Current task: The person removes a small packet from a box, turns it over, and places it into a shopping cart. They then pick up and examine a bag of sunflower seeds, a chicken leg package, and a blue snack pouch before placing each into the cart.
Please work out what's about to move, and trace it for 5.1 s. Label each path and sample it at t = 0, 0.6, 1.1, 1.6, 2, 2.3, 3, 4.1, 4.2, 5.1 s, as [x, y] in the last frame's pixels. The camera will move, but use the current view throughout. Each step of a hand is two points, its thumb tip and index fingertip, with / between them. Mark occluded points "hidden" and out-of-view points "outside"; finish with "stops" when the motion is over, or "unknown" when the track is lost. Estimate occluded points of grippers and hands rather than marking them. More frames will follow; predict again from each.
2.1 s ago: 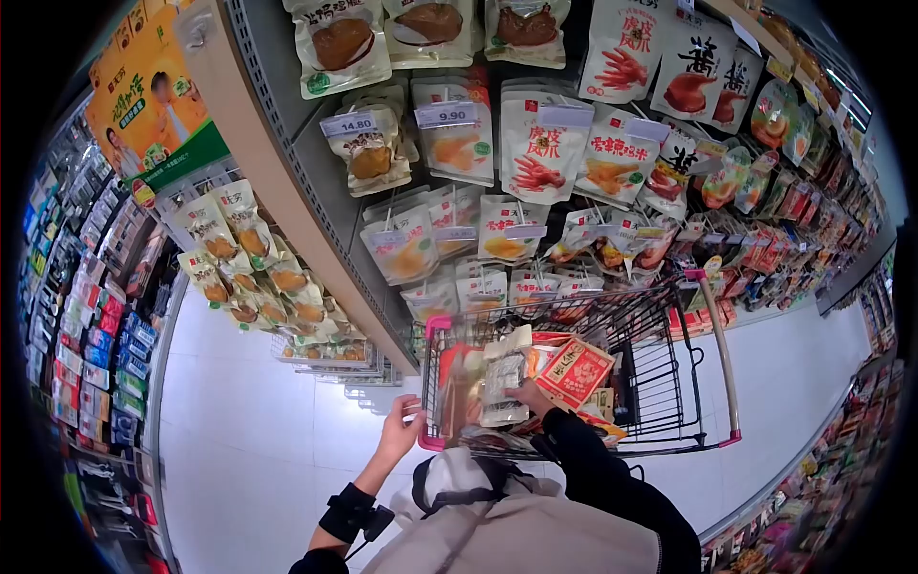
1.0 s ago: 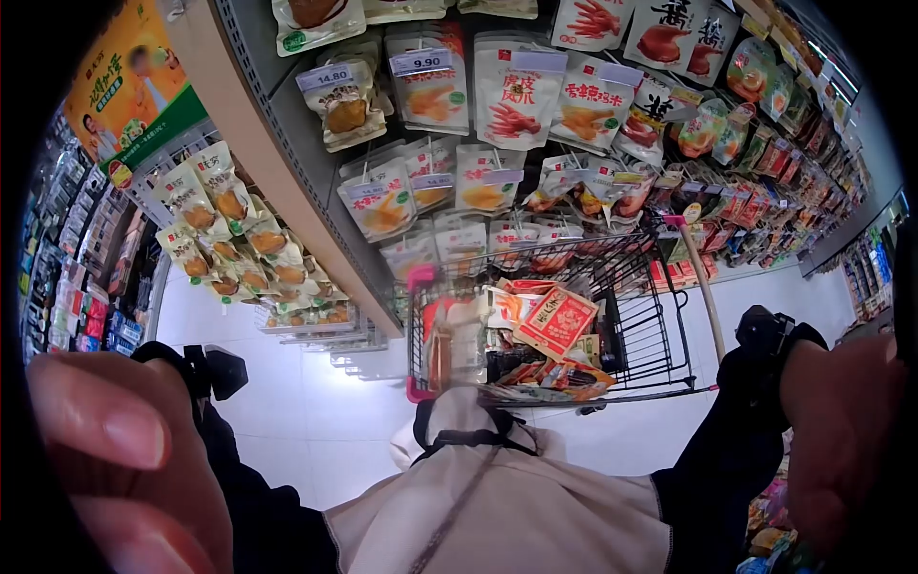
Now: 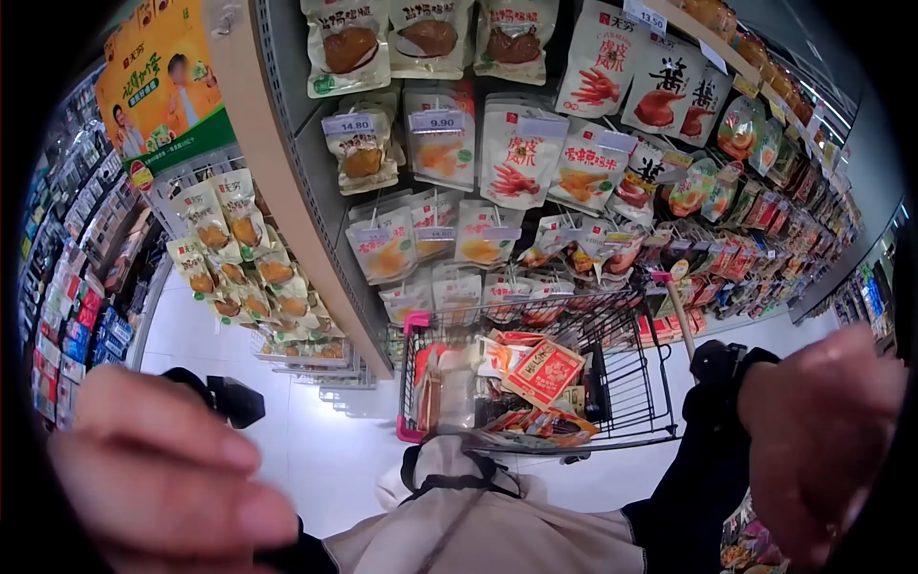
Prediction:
cream packet of salt-baked chicken: [360, 154] [360, 154] [354, 154] [348, 163] [339, 187] [357, 258] [411, 337] [391, 357] [387, 377] [418, 314]
right hand: [767, 495]/[784, 487] [403, 199]/[405, 191] [367, 166]/[378, 160] [367, 166]/[376, 165] [368, 181]/[371, 189] [397, 258]/[400, 261] [456, 326]/[462, 314] [456, 346]/[455, 326] [437, 341]/[434, 318] [462, 305]/[465, 307]

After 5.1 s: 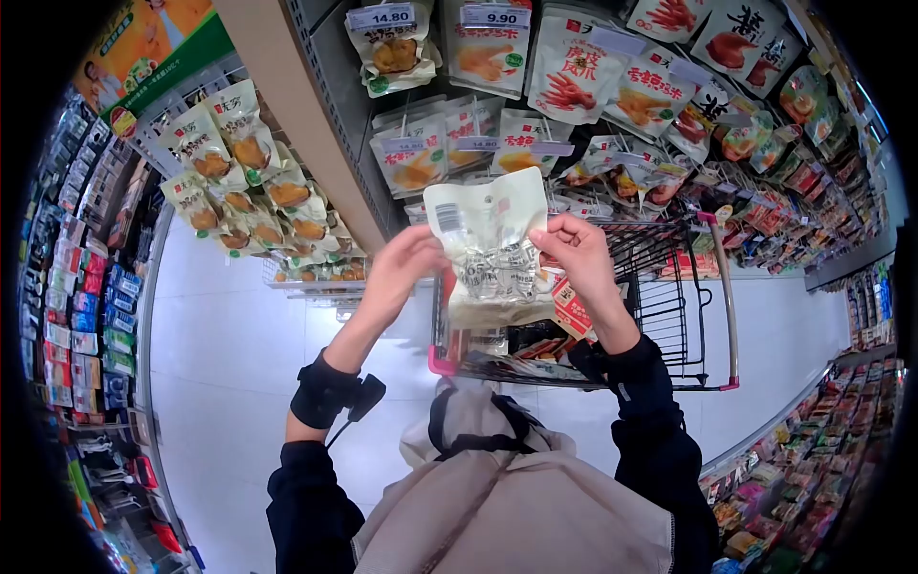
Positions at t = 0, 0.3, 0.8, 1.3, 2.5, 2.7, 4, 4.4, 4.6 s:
cream packet of salt-baked chicken: [492, 250] [486, 254] [487, 264] [510, 253] [518, 332] stops
left hand: [431, 250]/[442, 229] [451, 237]/[451, 224] [455, 244]/[453, 235] [466, 249]/[466, 230] [450, 321]/[448, 307] [461, 323]/[459, 309] [398, 255]/[397, 242] [382, 243]/[383, 230] [372, 247]/[373, 236]
right hand: [535, 235]/[537, 238] [529, 234]/[530, 239] [525, 243]/[526, 247] [542, 252]/[544, 249] [542, 321]/[539, 312] [547, 308]/[545, 300] [503, 223]/[510, 204] [468, 213]/[471, 200] [446, 179]/[449, 173]

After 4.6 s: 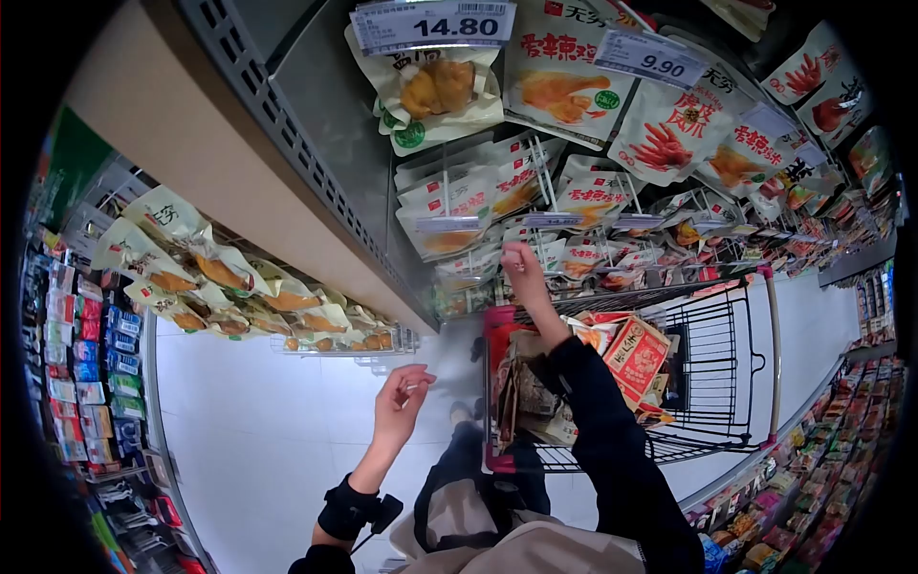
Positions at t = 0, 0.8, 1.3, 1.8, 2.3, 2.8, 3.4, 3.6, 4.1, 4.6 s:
white spicy chicken leg pouch: [446, 227] [452, 228] [463, 274] [493, 336] [610, 384] [661, 435] [677, 428] [658, 410] [625, 461] [695, 441]
left hand: [425, 385]/[424, 369] [410, 404]/[411, 390] [428, 418]/[430, 404] [428, 412]/[391, 384] [518, 475]/[515, 461] [584, 523]/[582, 509] [589, 521]/[587, 510] [606, 514]/[607, 504] [642, 528]/[662, 523] [626, 543]/[623, 535]
right hand: [504, 259]/[505, 248] [492, 212]/[489, 203] [499, 257]/[496, 252] [568, 325]/[562, 305] [725, 391]/[713, 367] [754, 411]/[741, 390] [761, 418]/[750, 397] [719, 389]/[694, 384] [673, 435]/[652, 427] [746, 442]/[749, 410]

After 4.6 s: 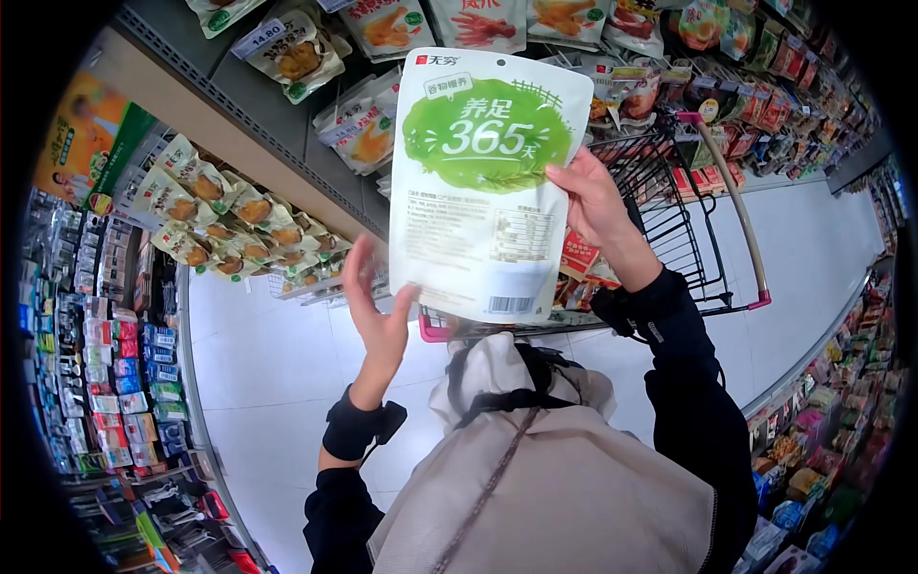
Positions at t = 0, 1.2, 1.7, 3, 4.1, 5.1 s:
white spicy chicken leg pouch: [485, 184] [489, 190] [489, 185] [488, 204] [488, 205] [516, 202]
left hand: [398, 273]/[371, 245] [430, 281]/[431, 263] [437, 286]/[437, 269] [438, 278]/[441, 265] [433, 279]/[437, 267] [423, 311]/[404, 292]
right hand: [551, 169]/[538, 139] [552, 169]/[539, 157] [551, 166]/[540, 161] [545, 176]/[533, 172] [542, 172]/[531, 177] [538, 190]/[532, 192]

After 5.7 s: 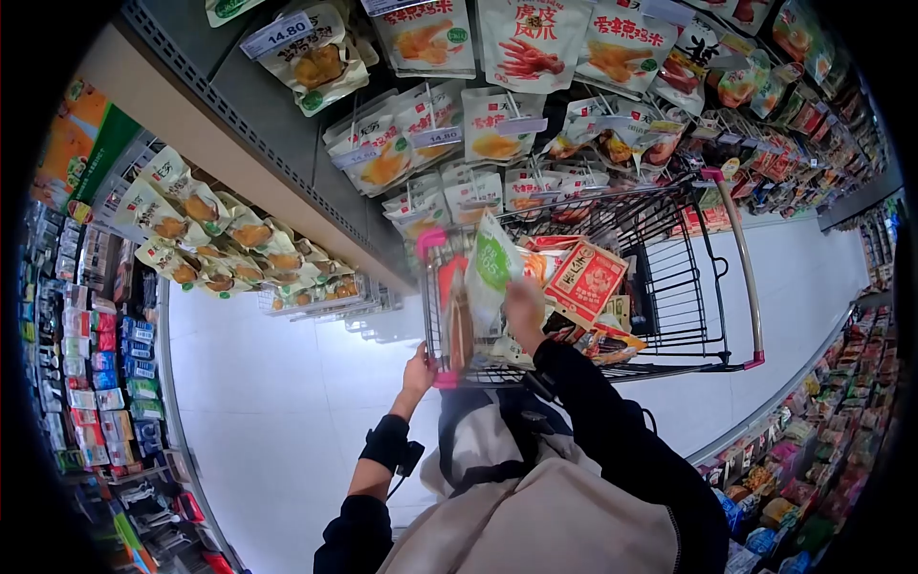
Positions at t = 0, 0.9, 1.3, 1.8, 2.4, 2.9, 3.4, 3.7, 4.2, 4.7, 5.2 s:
wire shopping cart with pink corners: [581, 290] [591, 290] [587, 291] [572, 302] [532, 324] [498, 327] [494, 328] [502, 319] [512, 317] stops
white spicy chicken leg pouch: [492, 273] [390, 322] stops
left hand: [437, 362]/[426, 341] [434, 358]/[431, 345] [433, 358]/[427, 346] [419, 376]/[415, 368] [372, 400]/[368, 390] [342, 403]/[338, 394] [333, 399]/[330, 392] [334, 399]/[325, 383] [489, 450]/[479, 426] [673, 499]/[693, 480] [728, 456]/[748, 431]
right hand: [507, 281]/[510, 287] [653, 358]/[657, 344] [657, 381]/[657, 375] [646, 393]/[646, 387] [602, 422]/[603, 415] [566, 429]/[567, 421] [553, 425]/[557, 417] [553, 427]/[556, 412] [686, 455]/[697, 438] [743, 490]/[750, 477] [759, 471]/[762, 460]

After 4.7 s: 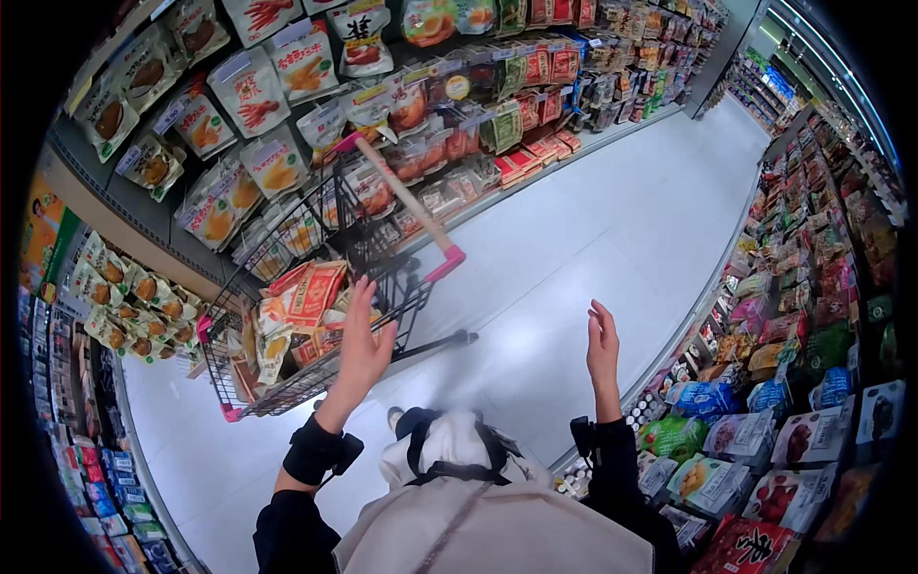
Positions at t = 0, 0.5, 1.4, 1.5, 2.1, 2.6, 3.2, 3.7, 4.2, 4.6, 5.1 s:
left hand: [391, 325]/[373, 286] [478, 273]/[471, 232] [506, 135]/[496, 109] [513, 132]/[505, 107] [576, 110]/[565, 92] [571, 106]/[559, 93] [519, 79]/[509, 70] [519, 71]/[509, 62] [524, 26]/[511, 18] [509, 18]/[492, 16] [519, 23]/[509, 22]
right hand: [593, 319]/[595, 303] [618, 296]/[617, 284] [597, 164]/[592, 158] [600, 157]/[593, 153] [642, 123]/[635, 121] [621, 113]/[615, 111] [570, 73]/[564, 71] [556, 63]/[550, 63] [560, 42]/[555, 40] [574, 38]/[568, 36] [575, 37]/[570, 36]

